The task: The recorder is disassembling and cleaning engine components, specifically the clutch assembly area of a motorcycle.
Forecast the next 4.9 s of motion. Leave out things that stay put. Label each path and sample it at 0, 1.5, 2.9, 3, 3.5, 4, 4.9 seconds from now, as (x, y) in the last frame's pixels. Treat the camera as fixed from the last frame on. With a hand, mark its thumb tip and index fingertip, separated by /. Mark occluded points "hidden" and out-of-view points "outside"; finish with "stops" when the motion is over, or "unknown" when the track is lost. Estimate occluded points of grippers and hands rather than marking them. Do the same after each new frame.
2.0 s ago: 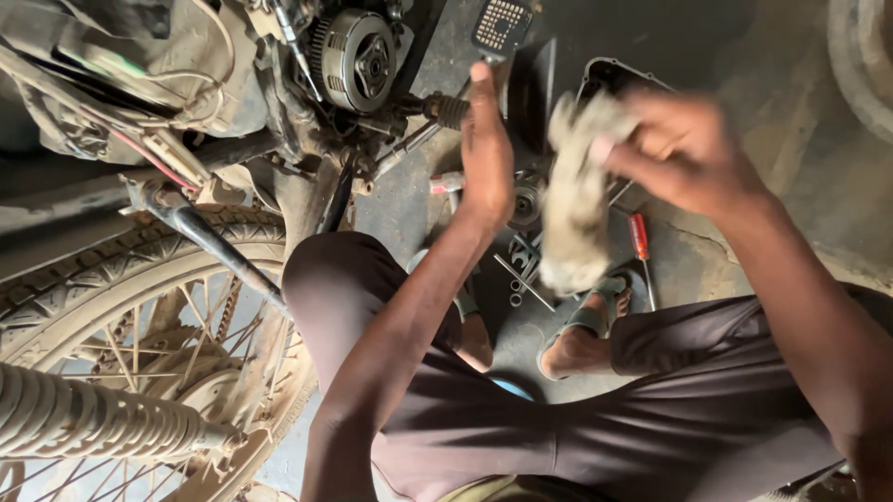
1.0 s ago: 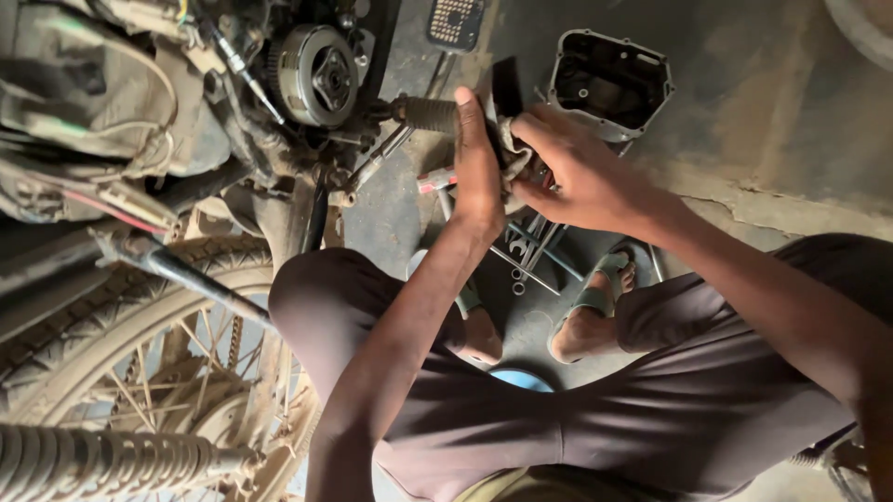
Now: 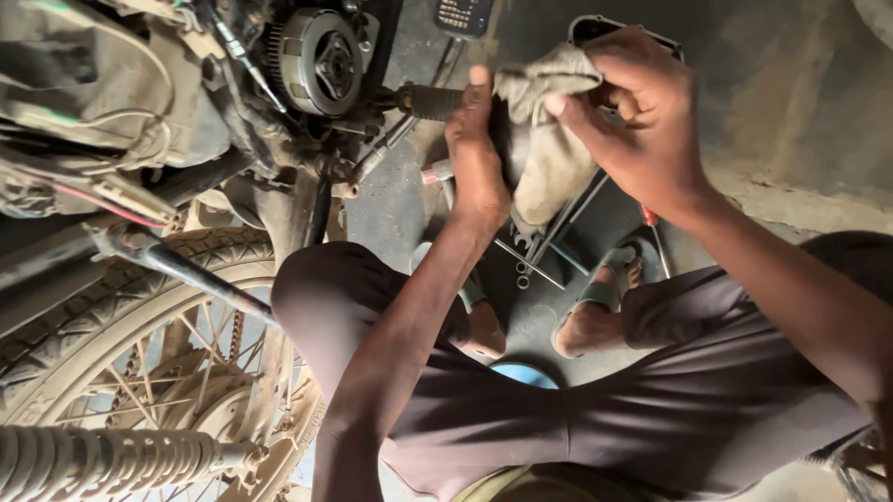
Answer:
dirty beige rag: (547, 139) (487, 193) (465, 161) (465, 163) (481, 175) (530, 180) (527, 145)
dark curved metal cover: (509, 139) (467, 117) (448, 98) (446, 95) (472, 101) (497, 114) (500, 131)
left hand: (467, 76)/(509, 69) (374, 69)/(441, 73) (376, 100)/(442, 83) (372, 97)/(435, 82) (400, 95)/(434, 88) (451, 69)/(478, 104) (475, 94)/(507, 97)
right hand: (556, 105)/(560, 70) (508, 200)/(499, 183) (486, 182)/(467, 168) (486, 183)/(462, 168) (501, 183)/(491, 176) (554, 168)/(552, 141) (521, 148)/(527, 100)

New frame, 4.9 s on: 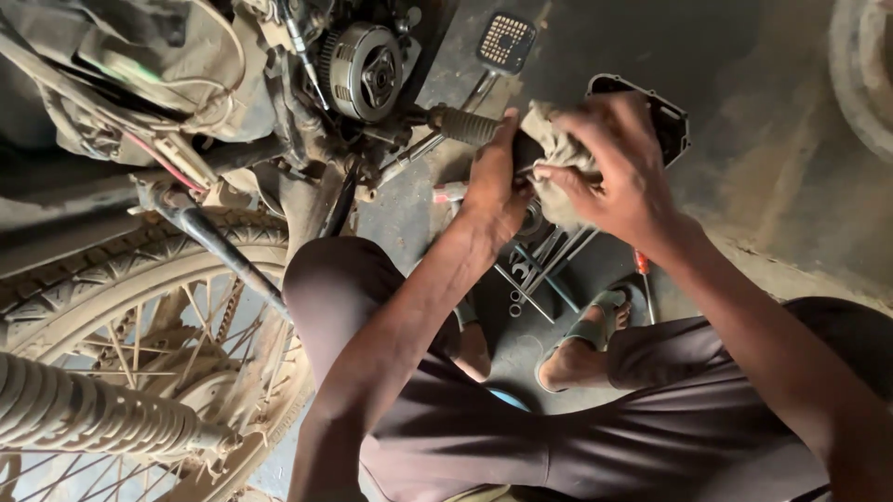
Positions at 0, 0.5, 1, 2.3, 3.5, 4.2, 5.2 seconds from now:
dirty beige rag: (558, 165) (556, 200) (618, 157) (522, 155) (580, 177) (655, 97) (597, 184)
dark curved metal cover: (527, 151) (528, 155) (525, 149) (545, 132) (523, 119) (559, 154) (549, 195)
left hand: (511, 112)/(539, 121) (516, 106)/(538, 133) (500, 112)/(533, 124) (497, 108)/(529, 122) (474, 94)/(487, 112) (521, 92)/(535, 120) (501, 97)/(556, 139)
right hand: (551, 167)/(567, 123) (568, 171)/(572, 147) (539, 179)/(527, 165) (533, 188)/(519, 165) (595, 143)/(588, 132) (703, 66)/(685, 55) (580, 136)/(572, 132)

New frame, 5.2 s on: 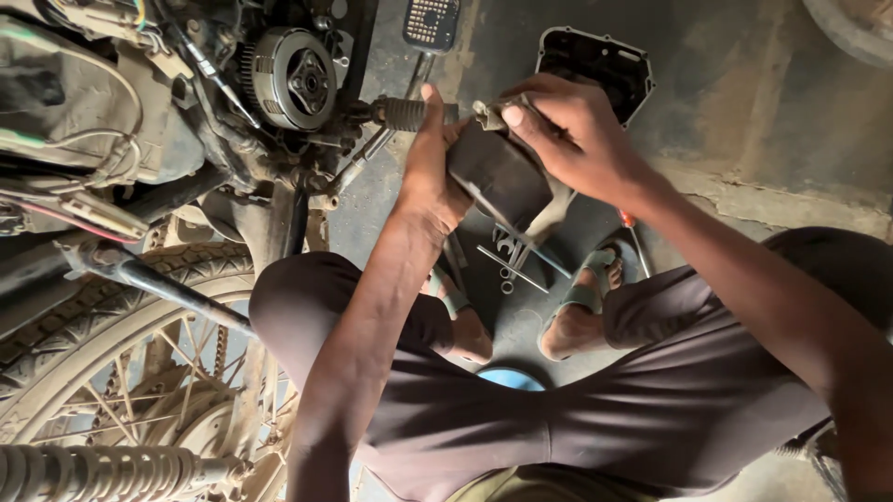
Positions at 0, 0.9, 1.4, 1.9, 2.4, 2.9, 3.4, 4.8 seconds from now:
dirty beige rag: (537, 160) (467, 169) (476, 186) (501, 168) (451, 165) (457, 175) (463, 177) (469, 195)
dark curved metal cover: (498, 179) (450, 152) (463, 150) (470, 167) (447, 154) (440, 146) (447, 146) (444, 139)
left hand: (424, 90)/(491, 120) (393, 108)/(425, 120) (405, 99)/(429, 119) (418, 88)/(442, 112) (412, 88)/(433, 117) (374, 99)/(403, 120) (373, 98)/(397, 121) (363, 84)/(392, 115)
right hand: (506, 115)/(501, 112) (474, 211)/(457, 173) (478, 223)/(469, 202) (494, 180)/(502, 158) (461, 202)/(442, 178) (466, 212)/(449, 178) (466, 229)/(452, 196) (473, 213)/(466, 193)

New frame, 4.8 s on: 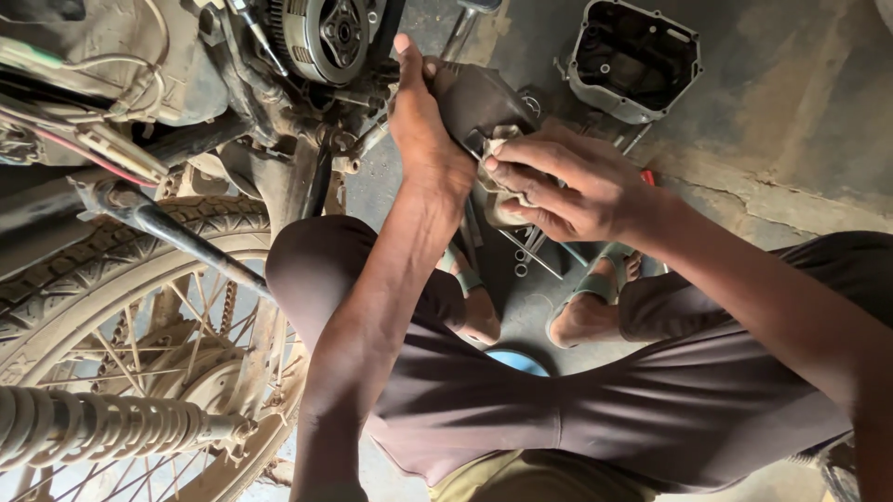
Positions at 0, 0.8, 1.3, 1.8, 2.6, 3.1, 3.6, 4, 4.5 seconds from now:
dirty beige rag: (502, 170) (529, 172) (560, 155) (503, 184) (534, 167) (539, 122) (498, 152) (506, 174) (586, 117)
dark curved metal cover: (479, 109) (487, 112) (489, 115) (479, 106) (476, 107) (491, 124) (468, 102) (461, 95) (474, 108)
left hand: (399, 41)/(426, 78) (423, 24)/(449, 71) (399, 29)/(426, 67) (381, 31)/(411, 69) (376, 39)/(407, 71) (421, 42)/(464, 62) (375, 36)/(408, 69) (368, 26)/(402, 61) (378, 32)/(410, 61)
right hand: (505, 191)/(500, 168) (512, 164)/(520, 136) (575, 152)/(566, 118) (526, 188)/(514, 165) (559, 121)/(551, 112) (542, 113)/(544, 89) (542, 181)/(504, 175) (522, 164)/(511, 151) (591, 77)/(594, 69)

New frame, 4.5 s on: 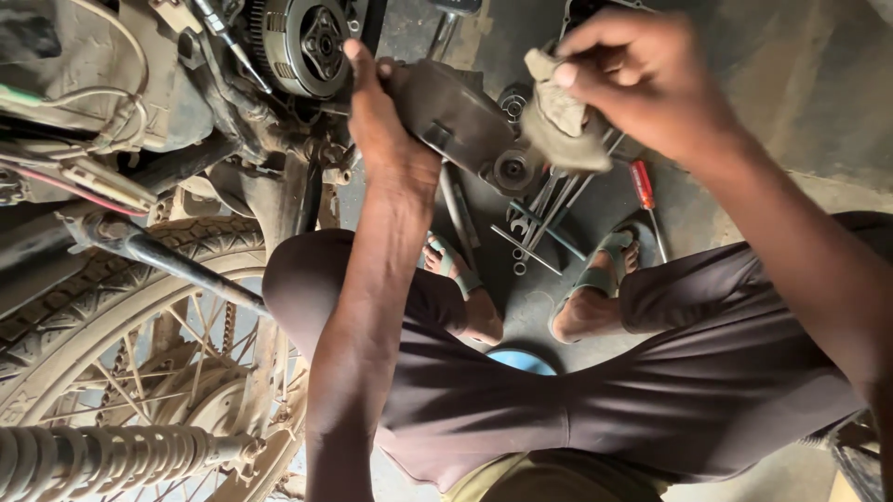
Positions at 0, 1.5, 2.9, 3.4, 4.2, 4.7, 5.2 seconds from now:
dirty beige rag: (561, 119) (541, 150) (551, 184) (542, 160) (594, 236) (570, 245) (515, 315)
dark curved metal cover: (452, 117) (514, 61) (524, 108) (518, 85) (470, 66) (488, 73) (496, 76)
left hand: (351, 52)/(384, 77) (408, 56)/(466, 82) (511, 57)/(513, 99) (501, 55)/(525, 87) (393, 47)/(423, 97) (409, 47)/(444, 102) (419, 49)/(449, 107)
right hand: (562, 79)/(565, 70) (547, 109)/(558, 87) (555, 118)/(542, 110) (525, 130)/(517, 106) (553, 268)/(545, 269) (548, 301)/(531, 297) (525, 312)/(513, 309)

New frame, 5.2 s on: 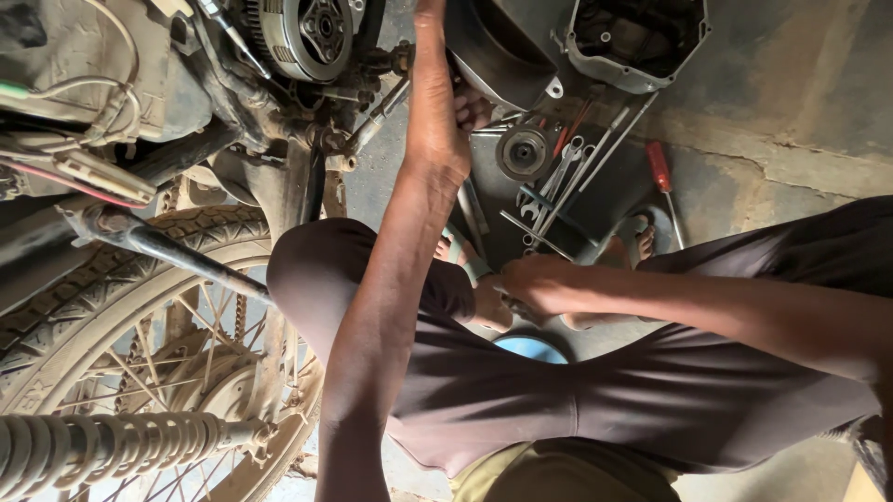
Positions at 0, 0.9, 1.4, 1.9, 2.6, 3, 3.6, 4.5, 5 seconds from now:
dirty beige rag: (519, 304) (547, 290) stops
dark curved metal cover: (500, 56) (488, 37) (558, 66) (433, 53) (397, 40) (385, 50) (384, 51) (372, 30) (371, 32)
left hand: (417, 28)/(450, 90) (414, 48)/(484, 69) (504, 73)/(551, 58) (383, 75)/(414, 44) (372, 78)/(401, 55) (363, 84)/(402, 58) (376, 72)/(407, 69) (373, 63)/(387, 65) (375, 57)/(377, 67)
right hand: (529, 301)/(517, 298) (548, 76)/(527, 87) (568, 70)/(545, 76) (559, 78)/(538, 111) (519, 117)/(508, 131) (458, 60)/(453, 78) (373, 8)/(405, 36) outside outside

